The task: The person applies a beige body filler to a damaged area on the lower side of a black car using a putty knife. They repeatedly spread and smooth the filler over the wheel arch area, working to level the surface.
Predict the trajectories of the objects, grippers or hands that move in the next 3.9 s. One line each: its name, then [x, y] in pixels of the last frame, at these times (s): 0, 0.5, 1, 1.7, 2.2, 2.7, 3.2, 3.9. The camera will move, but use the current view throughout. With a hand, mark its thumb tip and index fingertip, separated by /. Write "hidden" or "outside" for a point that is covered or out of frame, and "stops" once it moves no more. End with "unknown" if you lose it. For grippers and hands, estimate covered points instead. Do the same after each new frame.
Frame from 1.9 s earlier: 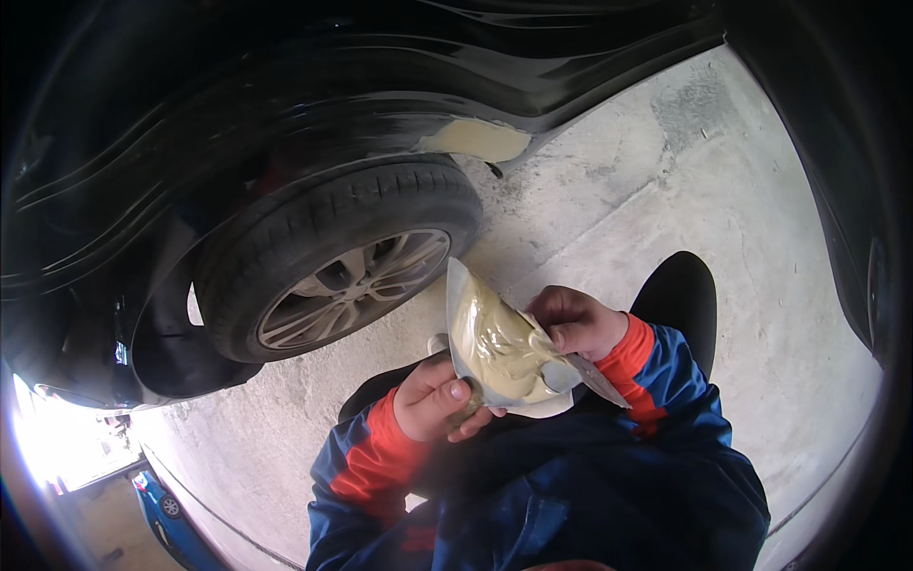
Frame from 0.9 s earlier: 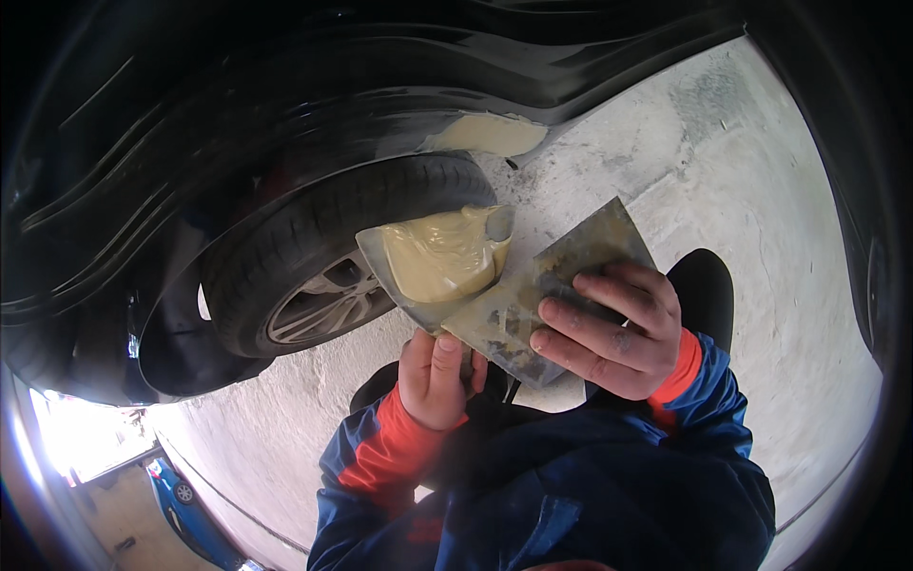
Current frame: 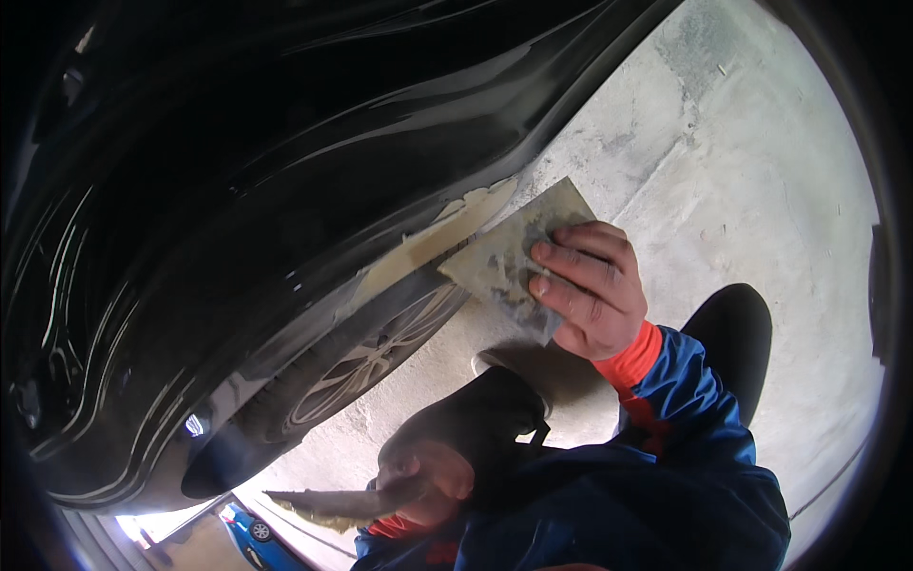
wide putty knife with handle: [340, 505] [368, 503] [368, 503] [370, 508] [365, 512] [371, 515] stops
rectangular metal spreader: [521, 261] [499, 247] [500, 251] [501, 262] [479, 268] [506, 253] [510, 239] [521, 238]
left hand: [397, 505]/[426, 461] [420, 493]/[438, 452] [420, 492]/[442, 452] [417, 498]/[441, 460] [409, 504]/[433, 465] [413, 506]/[436, 465] [405, 508]/[435, 468] [413, 510]/[442, 470]
right hand: [546, 289]/[529, 276] [519, 282]/[508, 261] [519, 286]/[510, 265] [518, 298]/[514, 276] [501, 310]/[492, 290] [527, 283]/[516, 264] [533, 269]/[520, 253] [541, 264]/[531, 247]

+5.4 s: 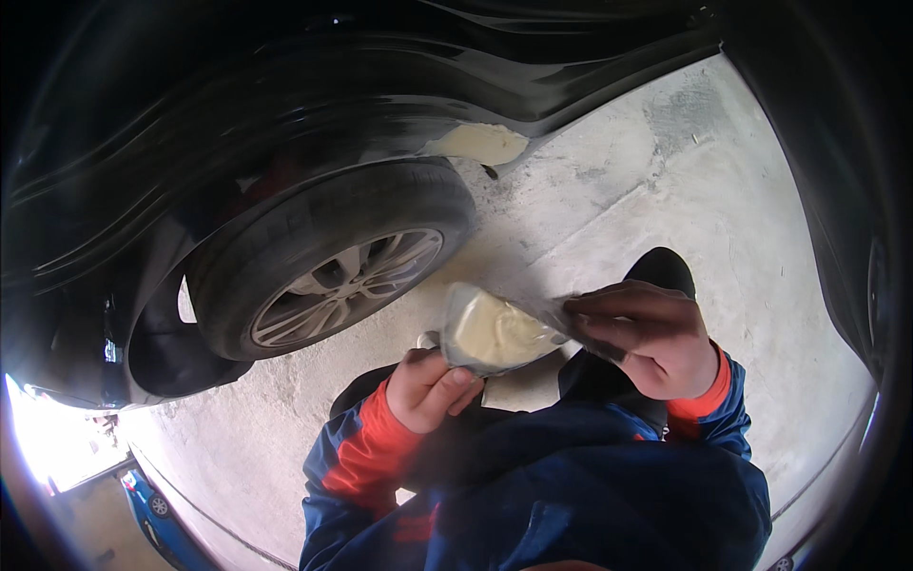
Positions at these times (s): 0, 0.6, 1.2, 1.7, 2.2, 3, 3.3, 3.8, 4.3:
wide putty knife with handle: [492, 333] [363, 396] [361, 394] [356, 401] [358, 404] [361, 403] [361, 403] [373, 385] [523, 346]
rectangular metal spreader: [573, 323] [502, 200] [507, 206] [516, 205] [519, 205] [525, 202] [528, 200] [551, 203] [580, 348]
left hand: [460, 374]/[489, 360] [380, 406]/[424, 396] [397, 405]/[436, 392] [389, 413]/[427, 399] [397, 413]/[433, 400] unknown
right hand: [609, 330]/[577, 325] [523, 195]/[508, 195] [529, 197]/[508, 200] [537, 196]/[514, 191] [539, 195]/[519, 193] [542, 193]/[527, 193] [545, 192]/[529, 193] [569, 197]/[554, 199] [542, 317]/[497, 338]

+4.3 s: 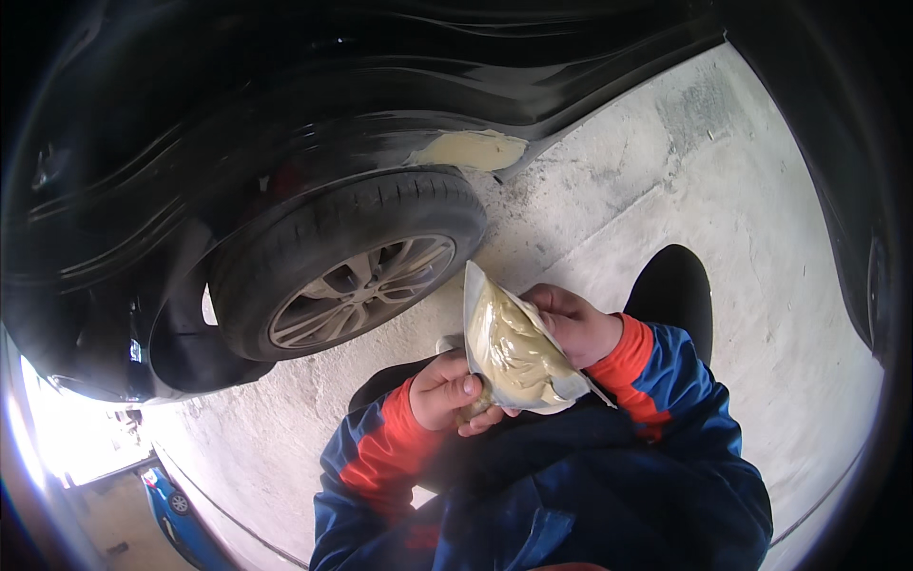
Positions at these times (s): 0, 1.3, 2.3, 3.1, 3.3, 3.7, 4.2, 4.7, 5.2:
wide putty knife with handle: [511, 350] [138, 457] hidden hidden hidden [90, 260] [433, 251] [397, 194] [412, 210]
rectangular metal spreader: [568, 354] [615, 199] [459, 177] [508, 179] [517, 183] [474, 184] [439, 220] [497, 223] [460, 213]
left hand: [464, 380]/[518, 383] [204, 489]/[233, 447] unknown
right hand: [527, 322]/[488, 342] [613, 215]/[616, 184] [455, 179]/[469, 180] [510, 176]/[511, 190] [521, 184]/[520, 201] [504, 167]/[477, 190] [417, 193]/[401, 236] [510, 206]/[496, 221] [469, 221]/[481, 210]

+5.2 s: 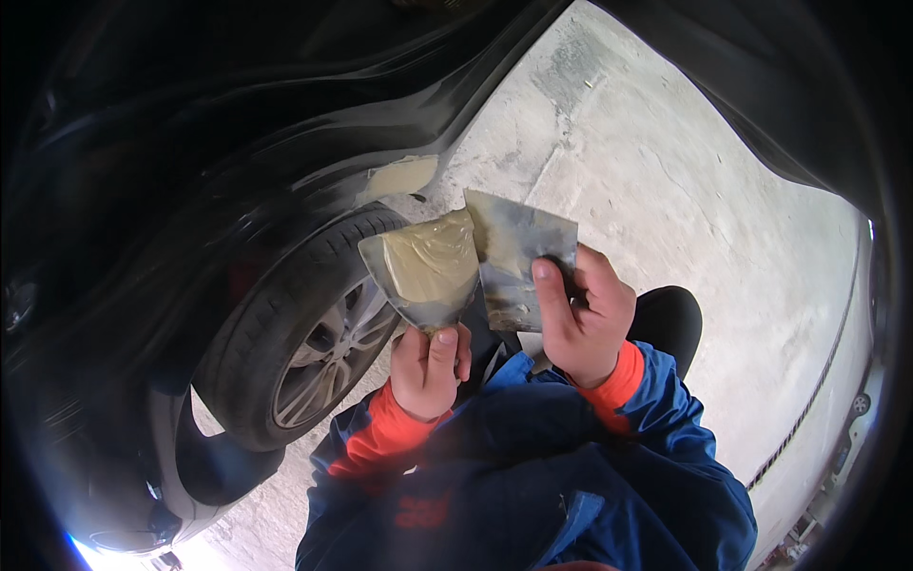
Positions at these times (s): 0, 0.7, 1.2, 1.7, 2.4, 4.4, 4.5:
wide putty knife with handle: [427, 271] [27, 342] hidden hidden hidden [257, 288] [66, 316]
rectangular metal spreader: [519, 261] [480, 177] [411, 231] [397, 208] [403, 212] [464, 323] [450, 264]
left hand: [441, 324]/[456, 319] [79, 395]/[86, 326] [59, 424]/[42, 333] [62, 442]/[59, 374] [59, 431]/[56, 354] [259, 381]/[325, 365] [130, 402]/[165, 377]
right hand: [538, 272]/[553, 250] [505, 179]/[494, 163] [445, 216]/[414, 210] [431, 204]/[406, 197] [435, 206]/[411, 194] [448, 268]/[454, 302] [463, 229]/[456, 260]

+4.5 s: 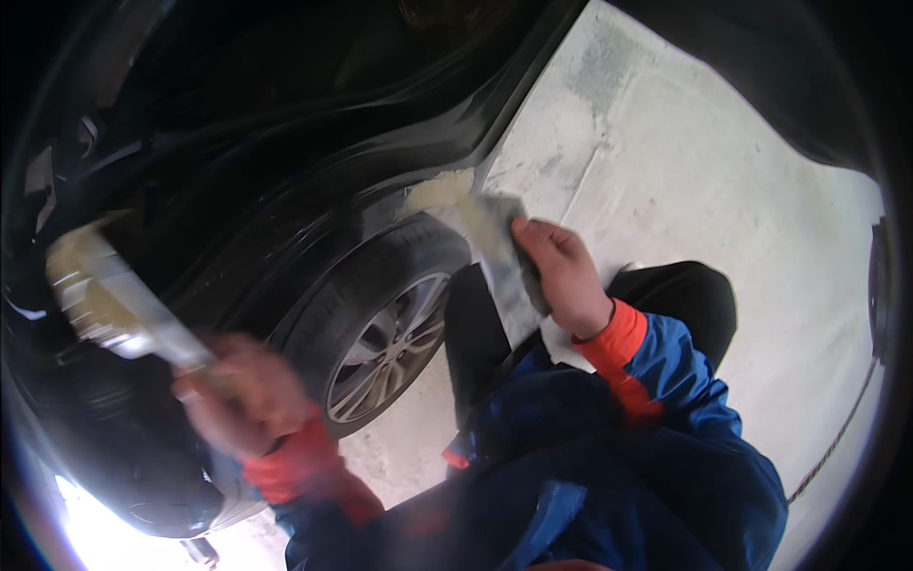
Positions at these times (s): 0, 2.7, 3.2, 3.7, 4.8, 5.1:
wide putty knife with handle: [114, 300] hidden hidden hidden [250, 429] [302, 431]
rectangular metal spreader: [504, 264] [498, 229] [503, 225] [514, 215] [491, 246] [440, 224]
right hand: [515, 229]/[510, 259] [509, 210]/[514, 223] [517, 207]/[515, 215] [528, 198]/[523, 211] [508, 225]/[493, 245] [448, 219]/[459, 242]

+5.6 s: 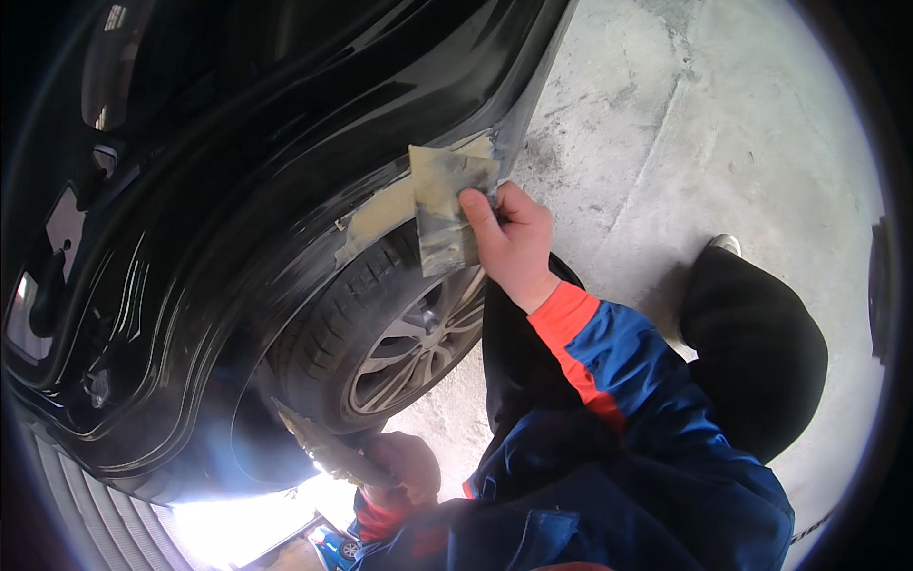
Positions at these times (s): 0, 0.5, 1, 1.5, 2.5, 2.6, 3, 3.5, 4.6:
wide putty knife with handle: [325, 447] [331, 432] [341, 417] [414, 367] [361, 346] [303, 376] [302, 401] [346, 397] [349, 387]
rectangular metal spreader: [449, 206] [485, 184] [555, 155] [531, 385] [570, 350] [632, 252] [491, 196] [456, 194] [460, 187]
left hand: [370, 470]/[399, 480] [382, 462]/[407, 468] [384, 451]/[414, 452] [390, 432]/[458, 410] [349, 425]/[441, 407] [310, 462]/[382, 420] [316, 462]/[334, 387] [350, 458]/[387, 391] [352, 451]/[392, 384]
right hand: [458, 197]/[481, 215] [492, 171]/[508, 186] [571, 138]/[563, 173] [445, 315]/[474, 339] [617, 389]/[590, 383] [676, 292]/[673, 283] [510, 222]/[514, 220] [466, 224]/[468, 221] [468, 218]/[470, 215]

